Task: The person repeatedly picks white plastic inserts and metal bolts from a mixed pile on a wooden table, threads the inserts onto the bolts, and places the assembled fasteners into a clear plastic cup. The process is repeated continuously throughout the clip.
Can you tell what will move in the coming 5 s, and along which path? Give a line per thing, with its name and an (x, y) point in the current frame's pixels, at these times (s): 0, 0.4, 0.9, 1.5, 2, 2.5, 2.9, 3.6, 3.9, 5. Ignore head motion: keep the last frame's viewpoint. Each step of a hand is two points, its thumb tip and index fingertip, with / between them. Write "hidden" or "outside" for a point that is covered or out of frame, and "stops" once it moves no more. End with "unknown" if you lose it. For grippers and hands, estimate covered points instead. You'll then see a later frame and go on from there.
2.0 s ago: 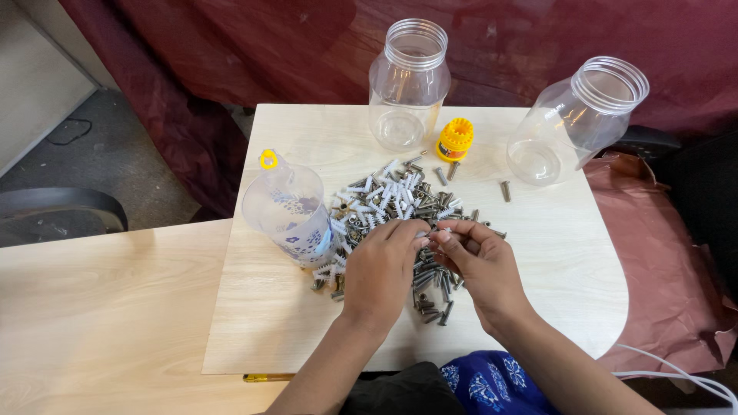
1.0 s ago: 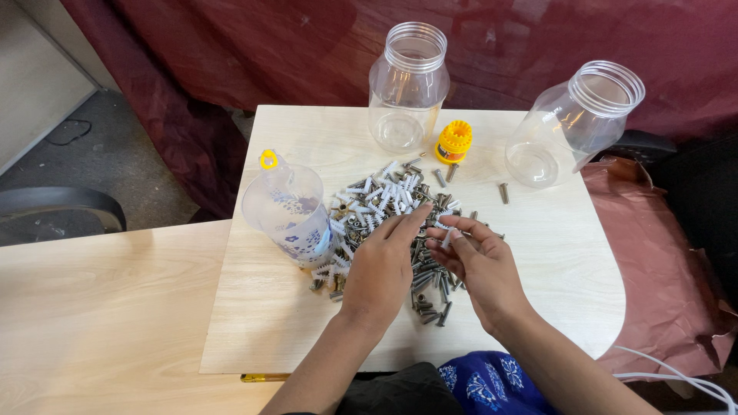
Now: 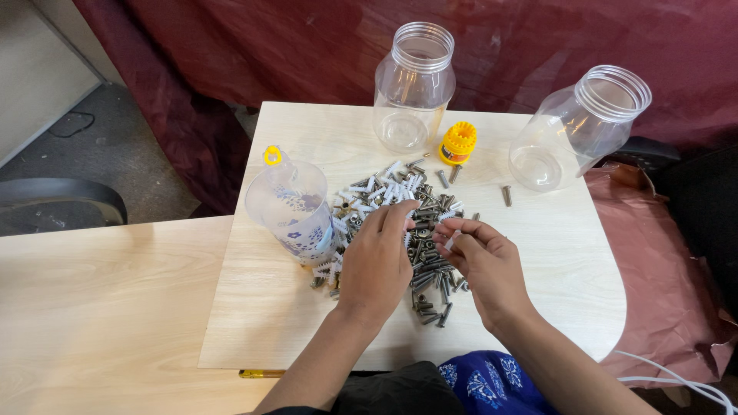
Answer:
white ribbed plastic insert: (452, 240) (443, 230) (441, 229) (420, 218) (401, 205) (357, 197) (295, 192) hidden hidden hidden
white ribbed plastic insert: (409, 216) (407, 218) (404, 222) (399, 227) (370, 216) (338, 205) hidden hidden hidden hidden
left hand: (399, 236)/(413, 204) (394, 242)/(414, 213) (396, 236)/(409, 211) (408, 231)/(400, 214) (383, 232)/(392, 210) (342, 229)/(346, 210) (278, 221)/(278, 192) (278, 222)/(276, 188) (279, 223)/(276, 186) (296, 237)/(243, 197)
right hand: (458, 234)/(445, 226) (438, 232)/(434, 218) (437, 233)/(429, 219) (421, 221)/(410, 207) (401, 211)/(389, 195) (357, 206)/(348, 188) (298, 207)/(289, 180) (293, 211)/(285, 180) (294, 211)/(289, 179) (292, 251)/(289, 236)

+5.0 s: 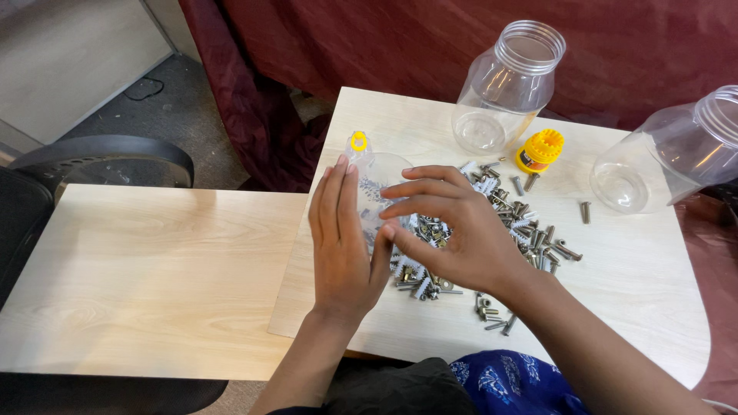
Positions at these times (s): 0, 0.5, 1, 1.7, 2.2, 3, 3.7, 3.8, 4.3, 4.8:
clear plastic cup with blue flowers: (376, 202) (407, 200) (431, 202) (382, 205) (377, 207) (371, 202) stops
left hand: (391, 221)/(350, 174) (416, 255)/(343, 209) (446, 267)/(426, 238) (453, 279)/(438, 235) (452, 286)/(442, 250) (451, 286)/(442, 242) (450, 276)/(437, 231) (451, 277)/(437, 234) (450, 275)/(439, 264) (449, 272)/(436, 266)
right hand: (389, 234)/(385, 219) (422, 214)/(417, 197) (441, 214)/(439, 197) (400, 224)/(388, 208) (393, 223)/(382, 207) (396, 237)/(379, 217) (517, 271)/(525, 251) (509, 285)/(520, 260) (510, 294)/(511, 273) (545, 277)/(553, 256)

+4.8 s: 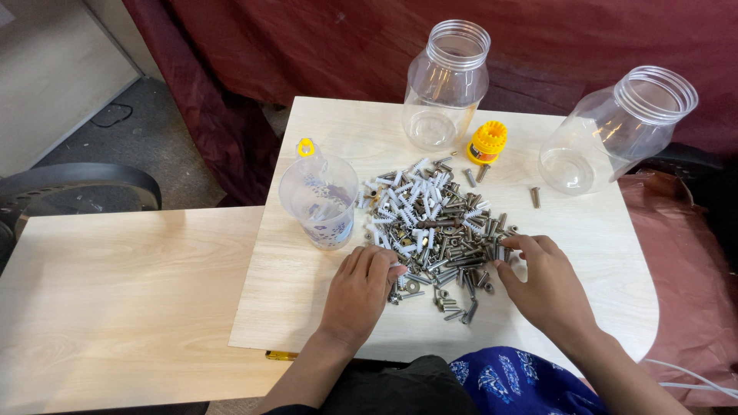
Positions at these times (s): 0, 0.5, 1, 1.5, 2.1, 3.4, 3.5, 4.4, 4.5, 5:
left hand: (405, 268)/(391, 262) (402, 273)/(404, 260) (379, 273)/(400, 240) (394, 267)/(398, 251) (395, 265)/(399, 246) (389, 265)/(389, 257) (389, 264)/(391, 253) (368, 265)/(384, 230) (367, 266)/(385, 232) (361, 267)/(379, 230)
right hand: (499, 264)/(506, 242) (498, 266)/(501, 247) (504, 259)/(498, 242) (492, 254)/(488, 238) (466, 244)/(466, 225) (479, 240)/(484, 253) (481, 247)/(486, 254) (477, 265)/(472, 242) (476, 266)/(473, 237) (482, 259)/(476, 238)

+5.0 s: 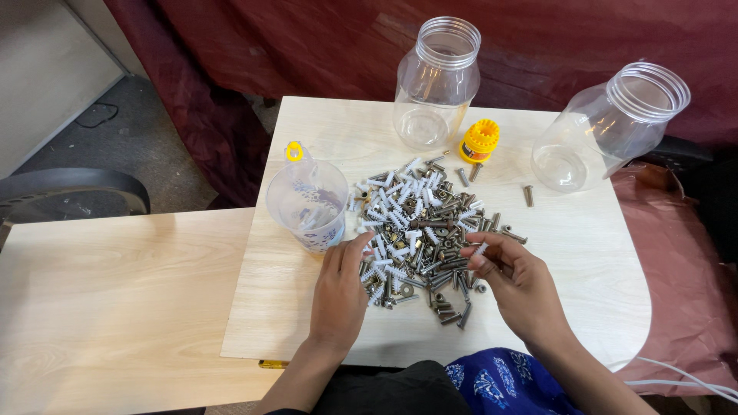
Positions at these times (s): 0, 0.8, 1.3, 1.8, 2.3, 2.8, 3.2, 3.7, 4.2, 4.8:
left hand: (352, 271)/(370, 233) (371, 260)/(372, 247) (378, 267)/(372, 259) (382, 260)/(377, 252) (376, 256)/(373, 250) (383, 263)/(374, 255) (383, 261)/(374, 253) (374, 255)/(374, 244) (369, 256)/(372, 245) (378, 257)/(382, 244)
right hand: (473, 260)/(467, 239) (461, 260)/(470, 261) (462, 260)/(478, 263) (466, 259)/(461, 245) (477, 261)/(470, 233) (477, 260)/(467, 241) (474, 261)/(465, 242) (474, 261)/(466, 243) (474, 262)/(464, 245) (475, 255)/(467, 239)

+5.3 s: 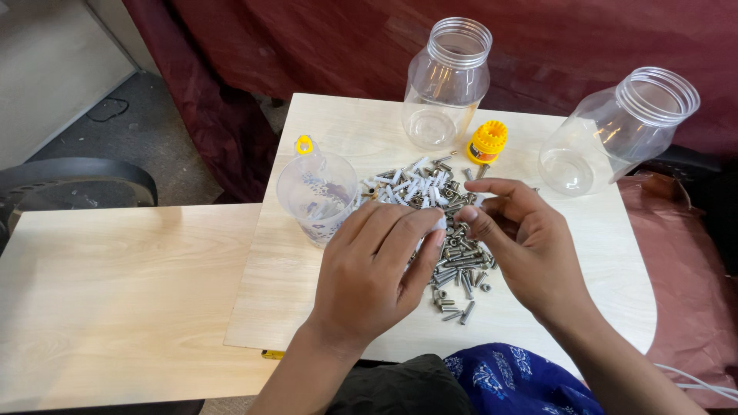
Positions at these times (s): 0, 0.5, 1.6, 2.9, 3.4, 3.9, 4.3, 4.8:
white ribbed plastic insert: (439, 224) (335, 180) hidden hidden hidden hidden hidden hidden
white ribbed plastic insert: (477, 202) (423, 167) hidden hidden hidden hidden hidden hidden
left hand: (439, 233)/(435, 217) (340, 187)/(323, 176) (295, 186)/(303, 157) (397, 245)/(406, 218) (408, 282)/(416, 248) (398, 275)/(409, 262) (413, 262)/(419, 247) (434, 257)/(445, 230)
right hand: (465, 217)/(465, 188) (413, 184)/(413, 158) (345, 200)/(340, 170) (419, 234)/(413, 204) (453, 281)/(450, 250) (451, 286)/(445, 263) (445, 279)/(441, 256) (445, 256)/(441, 243)

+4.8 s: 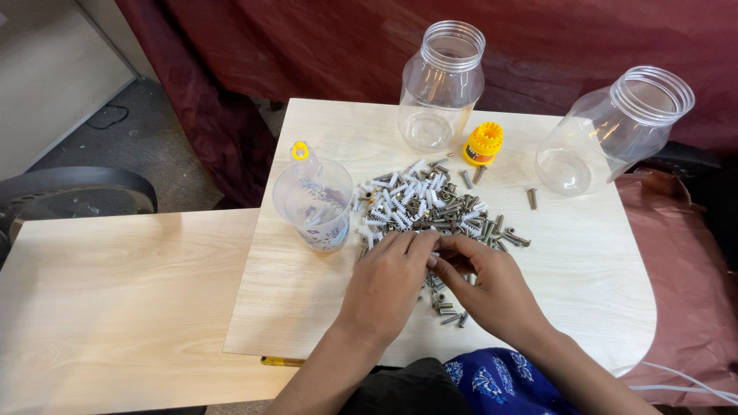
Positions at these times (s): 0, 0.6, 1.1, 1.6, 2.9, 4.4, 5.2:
white ribbed plastic insert: hidden hidden (409, 258) (417, 259) (422, 241) (426, 255) (428, 257)
white ribbed plastic insert: hidden hidden hidden (463, 228) (447, 238) (444, 250) hidden
left hand: (421, 263)/(432, 235) (400, 269)/(414, 251) (409, 266)/(410, 253) (421, 266)/(420, 254) (402, 264)/(424, 232) (427, 261)/(428, 252) (426, 264)/(430, 254)
right hand: (432, 261)/(429, 248) (474, 260)/(483, 236) (479, 252)/(479, 240) (457, 240)/(460, 222) (455, 243)/(445, 229) (445, 260)/(447, 245) unknown

